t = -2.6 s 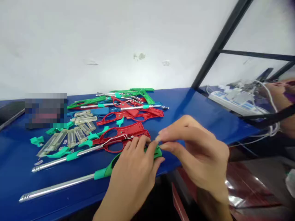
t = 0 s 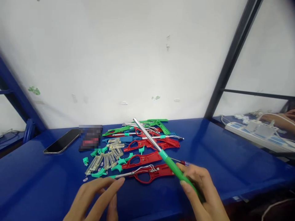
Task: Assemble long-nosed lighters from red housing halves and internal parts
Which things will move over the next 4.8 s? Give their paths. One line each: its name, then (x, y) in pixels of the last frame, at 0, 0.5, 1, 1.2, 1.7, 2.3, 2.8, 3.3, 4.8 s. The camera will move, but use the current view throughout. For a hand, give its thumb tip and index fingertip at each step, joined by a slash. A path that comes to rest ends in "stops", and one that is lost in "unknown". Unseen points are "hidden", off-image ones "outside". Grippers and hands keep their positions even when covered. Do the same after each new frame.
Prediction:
assembled green long-nosed lighter: (169, 161) (172, 157) (215, 144) (217, 146) (219, 150) stops
red housing half with metal nozzle and wires: (135, 174) (135, 174) (135, 174) (135, 174) (133, 174) (133, 188) (133, 188) (137, 186) (138, 184)
right hand: (182, 177)/(183, 173) (186, 172)/(183, 161) (223, 150)/(220, 146) (217, 152)/(214, 147) (158, 176)/(152, 168) (162, 194)/(156, 179) (162, 192)/(156, 180) (162, 194)/(153, 174) (163, 183)/(157, 185)

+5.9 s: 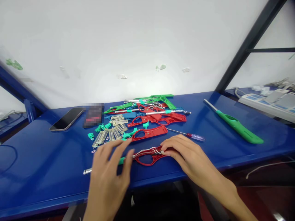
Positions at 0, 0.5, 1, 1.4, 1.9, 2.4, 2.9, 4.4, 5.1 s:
red housing half with metal nozzle and wires: (136, 156) (137, 157) (136, 157) (138, 156) (139, 156) stops
teal plastic trigger: hidden (112, 143) (132, 144) (144, 153) (146, 157) (148, 155) (151, 157) stops
left hand: (128, 150)/(130, 139) (119, 139)/(119, 143) (123, 145)/(124, 147) (137, 150)/(141, 152) (138, 154)/(143, 155) (139, 154)/(145, 153) (142, 156)/(148, 156) (139, 155)/(145, 156) (140, 150)/(144, 155)
right hand: (165, 150)/(162, 151) (166, 151)/(162, 152) (165, 150)/(163, 153) (165, 151)/(162, 153) (165, 151)/(162, 153) (165, 151)/(162, 154) (167, 152)/(164, 155) (165, 156)/(163, 158) (165, 155)/(163, 157)

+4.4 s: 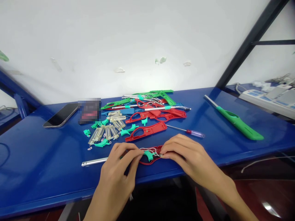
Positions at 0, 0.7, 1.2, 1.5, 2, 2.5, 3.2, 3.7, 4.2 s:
left hand: (137, 153)/(144, 154) (139, 148)/(143, 152) (139, 147)/(144, 149) (140, 145)/(144, 149) (139, 146)/(143, 149) (138, 146)/(143, 148) (136, 148)/(142, 148) (146, 162)/(152, 152) (146, 162)/(153, 154)

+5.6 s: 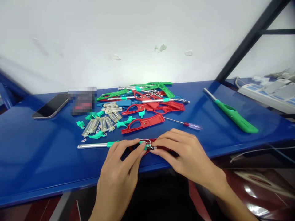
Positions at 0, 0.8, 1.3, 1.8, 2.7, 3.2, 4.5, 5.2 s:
left hand: (139, 151)/(146, 145) (140, 149)/(143, 140) stops
right hand: (154, 149)/(152, 148) (155, 145)/(153, 146) (154, 146)/(153, 147) (153, 146)/(151, 146) (155, 144)/(153, 145) (155, 144)/(153, 144) stops

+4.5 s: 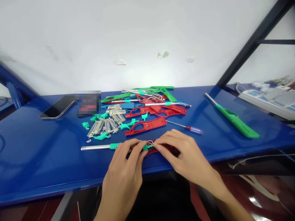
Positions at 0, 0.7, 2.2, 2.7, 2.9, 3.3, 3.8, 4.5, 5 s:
left hand: (143, 150)/(146, 143) (141, 152)/(147, 142) (139, 156)/(142, 145) (135, 156)/(141, 146) (135, 153)/(141, 144) (137, 150)/(142, 144) stops
right hand: (157, 145)/(153, 148) (158, 144)/(154, 147) (160, 150)/(156, 149) (159, 152)/(154, 149) (166, 142)/(157, 142) (160, 141)/(154, 150) (158, 139)/(154, 146) (162, 151)/(160, 150) (164, 151)/(156, 152)

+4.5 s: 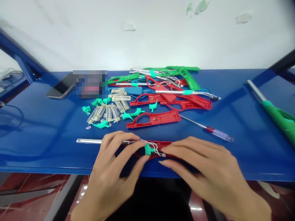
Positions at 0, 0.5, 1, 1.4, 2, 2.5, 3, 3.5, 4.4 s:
left hand: (139, 151)/(147, 145) (139, 150)/(145, 146) (140, 150)/(145, 147) (140, 156)/(147, 148) (140, 158)/(150, 149) (140, 159)/(151, 149) (119, 152)/(130, 141) (118, 146)/(128, 143) (135, 145)/(142, 145)
right hand: (167, 158)/(165, 155) (170, 156)/(160, 154) (170, 153)/(161, 156) (171, 155)/(158, 153) (169, 157)/(160, 154) (167, 155)/(160, 154) (169, 154)/(160, 154) (168, 155)/(161, 154) (167, 156)/(154, 149)

